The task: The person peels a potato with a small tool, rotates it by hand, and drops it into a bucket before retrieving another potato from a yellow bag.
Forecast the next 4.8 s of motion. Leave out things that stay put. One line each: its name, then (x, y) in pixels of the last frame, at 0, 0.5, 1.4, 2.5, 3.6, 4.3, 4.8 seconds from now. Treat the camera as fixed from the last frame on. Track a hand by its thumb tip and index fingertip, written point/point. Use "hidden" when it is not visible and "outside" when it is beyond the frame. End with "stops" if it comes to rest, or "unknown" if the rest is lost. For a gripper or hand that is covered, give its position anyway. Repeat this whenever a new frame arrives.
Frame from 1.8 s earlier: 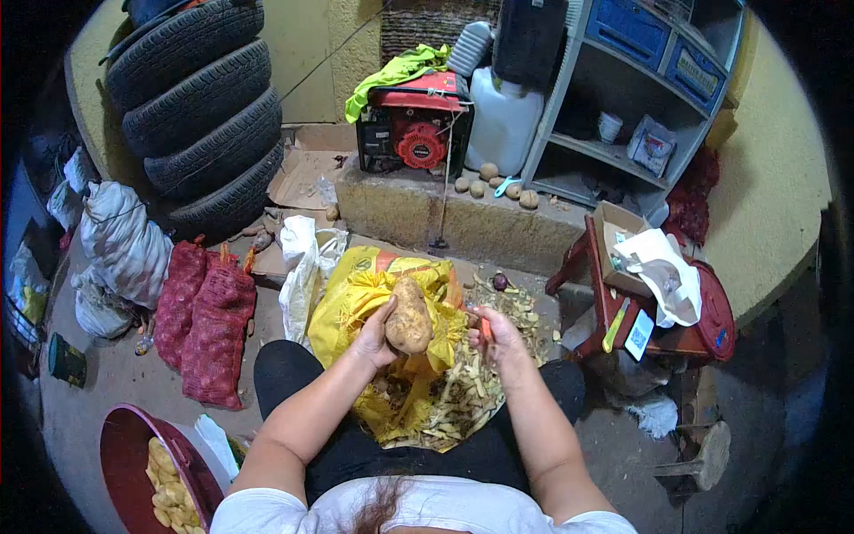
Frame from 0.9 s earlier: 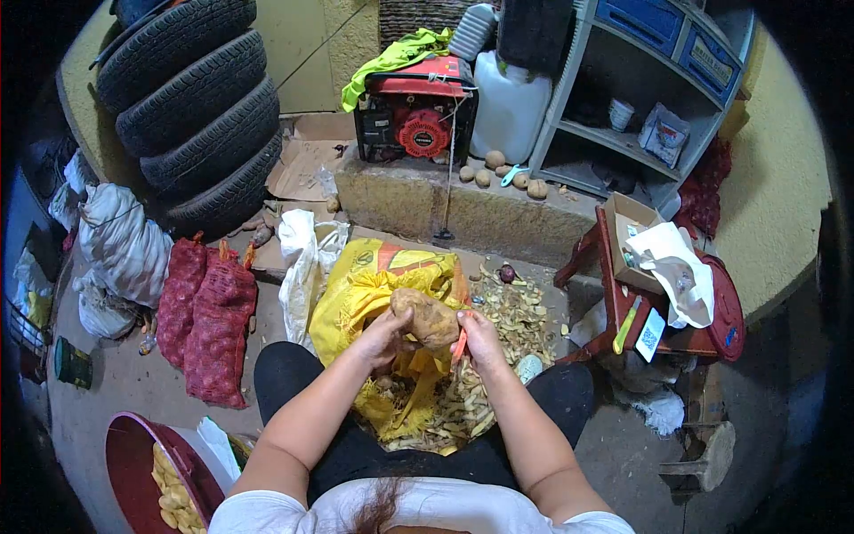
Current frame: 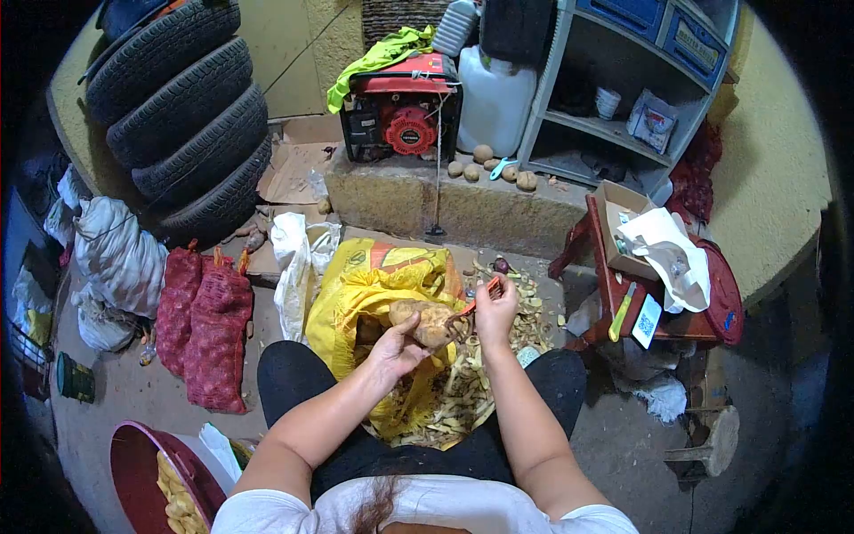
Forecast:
large oblong potato: (426, 323) (434, 336) (435, 338) (429, 344) (424, 334) (437, 359) (425, 344)
orange vegetable peeler: (474, 303) (464, 315) (463, 322) (498, 306) (469, 317) (457, 322) (491, 312)
left hand: (416, 313)/(423, 309) (423, 317)/(434, 320) (422, 318)/(443, 324) (418, 322)/(438, 329) (410, 312)/(430, 315) (427, 335)/(447, 336) (413, 326)/(434, 328)
right hand: (478, 284)/(491, 278) (476, 288)/(486, 282) (475, 291)/(484, 290) (502, 285)/(499, 287) (472, 290)/(474, 292) (469, 290)/(474, 293) (489, 283)/(483, 285)

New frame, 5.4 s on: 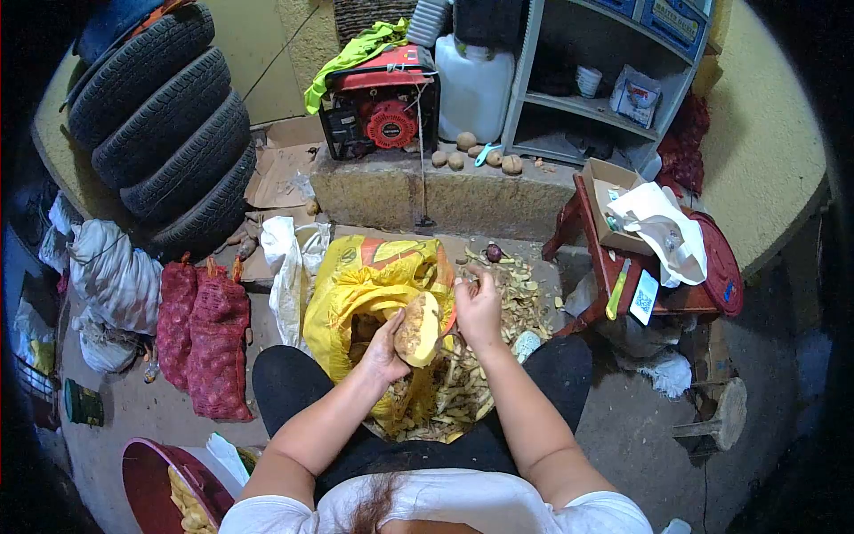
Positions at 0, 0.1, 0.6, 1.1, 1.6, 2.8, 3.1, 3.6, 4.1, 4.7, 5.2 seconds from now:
large oblong potato: (419, 330) (424, 333) (432, 355) (403, 318) (427, 336) (410, 322) (415, 328) (424, 344) (432, 352) (409, 331) (423, 343)
orange vegetable peeler: (452, 315) (442, 322) (482, 287) (462, 351) (459, 296) (472, 312) (458, 307) (431, 312) (445, 312) (457, 353) (435, 320)
left hand: (400, 310)/(423, 308) (408, 314)/(430, 311) (419, 331)/(442, 333) (379, 301)/(405, 298) (410, 314)/(433, 313) (390, 304)/(420, 303) (394, 305)/(426, 305) (409, 316)/(434, 319) (422, 330)/(442, 335) (391, 308)/(416, 310) (412, 316)/(433, 317)
right hand: (458, 283)/(468, 270) (455, 283)/(468, 268) (502, 262)/(515, 257) (439, 327)/(426, 316) (464, 280)/(491, 256) (466, 293)/(466, 284) (453, 285)/(457, 280) (432, 293)/(443, 278) (455, 281)/(465, 280) (429, 327)/(417, 318) (441, 293)/(455, 274)

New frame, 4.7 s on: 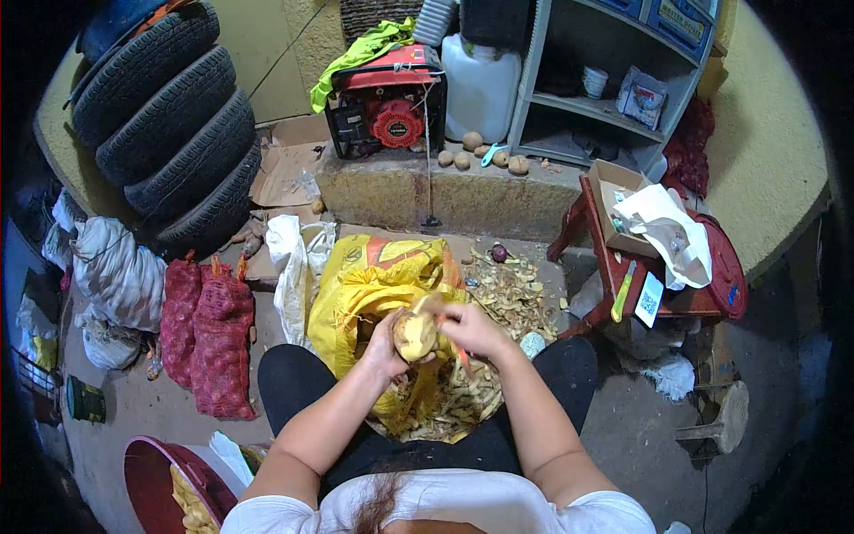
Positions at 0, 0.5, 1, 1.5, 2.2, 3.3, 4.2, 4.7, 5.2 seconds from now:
large oblong potato: (415, 332) (430, 344) (433, 348) (429, 337) (430, 342) (427, 339) (427, 333) (432, 342) (441, 356)
orange vegetable peeler: (463, 355) (442, 322) (487, 295) (460, 304) (447, 313) (493, 282) (457, 303) (441, 316) (470, 305)
left hand: (397, 309)/(423, 311) (418, 318)/(440, 318) (419, 329)/(440, 333) (409, 315)/(435, 316) (420, 319)/(440, 322) (416, 318)/(437, 322) (418, 313)/(435, 316) (421, 317)/(440, 319) (434, 336)/(449, 338)
right hand: (436, 328)/(424, 319) (448, 295)/(462, 276) (500, 279)/(516, 274) (466, 274)/(473, 274) (458, 281)/(467, 273) (511, 261)/(523, 258) (459, 287)/(471, 271) (446, 294)/(462, 274) (472, 283)/(487, 278)

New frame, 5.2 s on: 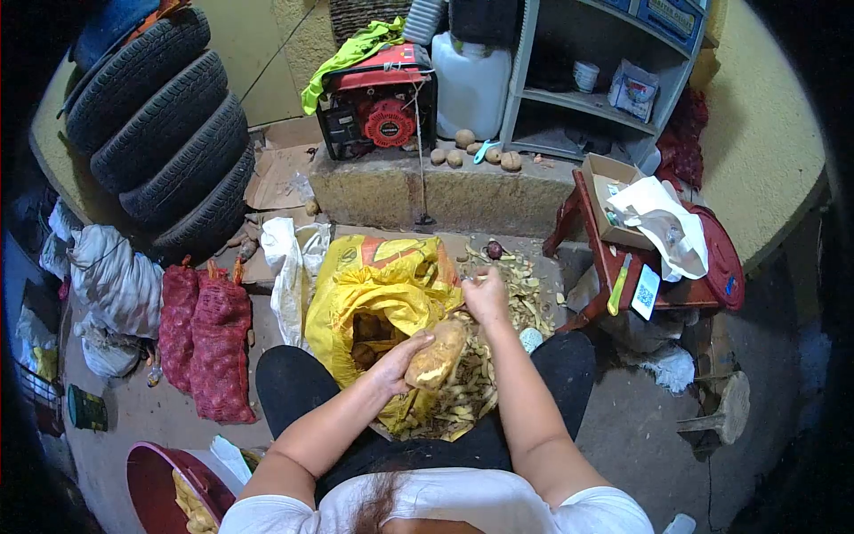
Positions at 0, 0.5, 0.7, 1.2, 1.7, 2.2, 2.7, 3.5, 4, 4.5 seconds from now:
large oblong potato: (436, 354) (418, 329) (417, 326) (433, 357) (432, 332) (415, 326) (414, 327) (413, 317) (421, 334) (433, 349)
orange vegetable peeler: (464, 302) (466, 338) (488, 308) (498, 282) (465, 302) (446, 308) (491, 279) (438, 309) (436, 308) (458, 295)
left hand: (429, 334)/(444, 335) (403, 311)/(424, 314) (401, 311)/(423, 314) (418, 341)/(446, 331) (413, 318)/(441, 320) (401, 309)/(421, 306) (399, 310)/(417, 307) (392, 299)/(421, 296) (408, 309)/(433, 306) (421, 322)/(444, 328)
right hand: (466, 280)/(480, 274) (451, 309)/(442, 299) (487, 283)/(495, 280) (503, 270)/(515, 268) (465, 280)/(466, 277) (459, 280)/(478, 263) (511, 257)/(525, 251) (439, 286)/(459, 265) (432, 297)/(451, 269) (465, 278)/(482, 264)

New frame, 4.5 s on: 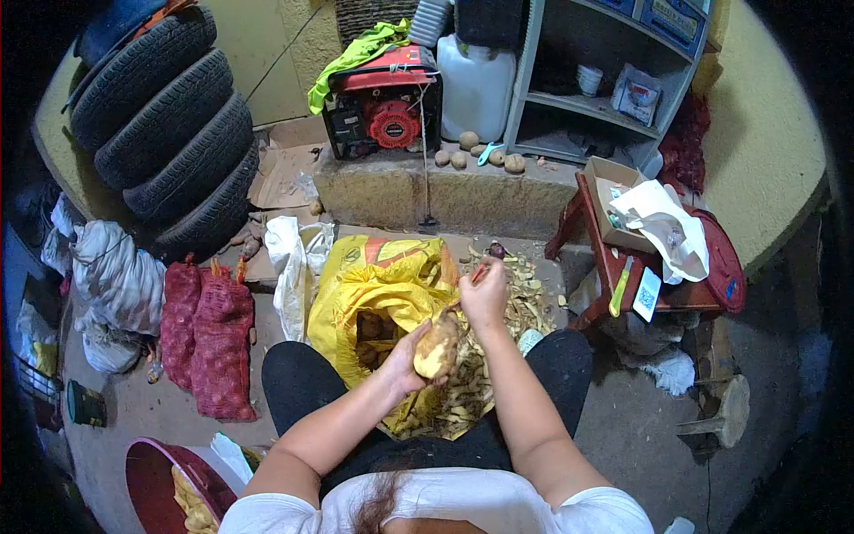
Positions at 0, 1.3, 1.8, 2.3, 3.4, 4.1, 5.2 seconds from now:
large oblong potato: (436, 347) (444, 351) (420, 328) (435, 339) (425, 327) (428, 330) (441, 348)
orange vegetable peeler: (462, 294) (477, 299) (466, 349) (446, 310) (465, 342) (447, 304) (482, 295)
left hand: (425, 321)/(447, 326) (437, 332)/(456, 339) (406, 304)/(432, 309) (425, 316)/(447, 320) (406, 308)/(433, 310) (417, 311)/(438, 309) (431, 332)/(453, 337)
right hand: (469, 278)/(486, 264) (479, 281)/(498, 272) (441, 325)/(430, 308) (451, 292)/(477, 262) (449, 323)/(445, 316) (446, 292)/(464, 268) (492, 276)/(506, 268)

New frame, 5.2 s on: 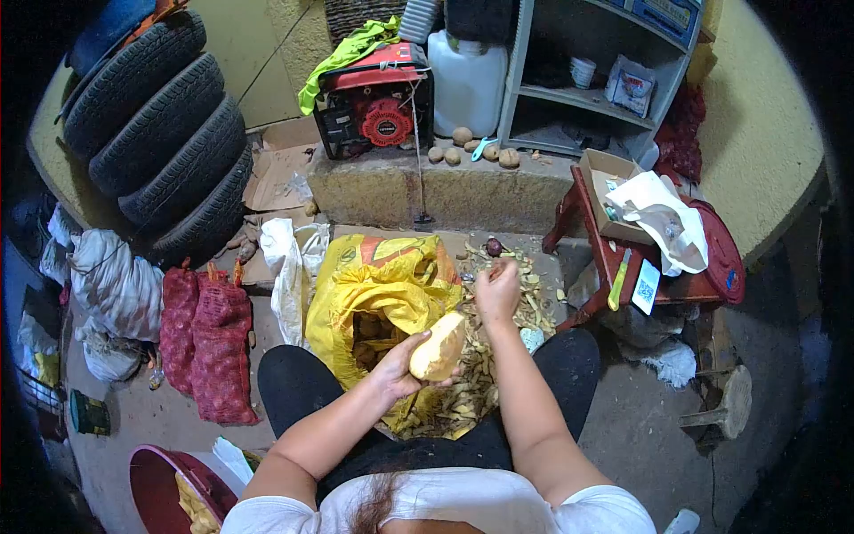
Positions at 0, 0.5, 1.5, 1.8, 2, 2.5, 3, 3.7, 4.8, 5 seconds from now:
large oblong potato: (438, 347) (406, 314) (425, 327) (434, 335) (437, 342) (417, 319) (433, 334) (429, 337) (390, 312) (389, 313)
orange vegetable peeler: (478, 292) (457, 348) (467, 298) (453, 307) (499, 280) (485, 322) (491, 287) (507, 277) (470, 295) (459, 297)
left hand: (427, 332)/(449, 336) (386, 300)/(408, 298) (407, 310)/(430, 312) (421, 317)/(440, 319) (423, 327)/(443, 329) (399, 303)/(424, 304) (426, 357)/(425, 316) (427, 363)/(419, 317) (368, 292)/(394, 293) (368, 290)/(397, 295)
right hand: (488, 273)/(501, 265) (438, 327)/(429, 313) (476, 271)/(489, 260) (463, 280)/(480, 263) (522, 258)/(536, 252) (480, 303)/(489, 292) (488, 269)/(497, 259) (507, 274)/(523, 263) (469, 274)/(479, 268) (458, 277)/(478, 263)

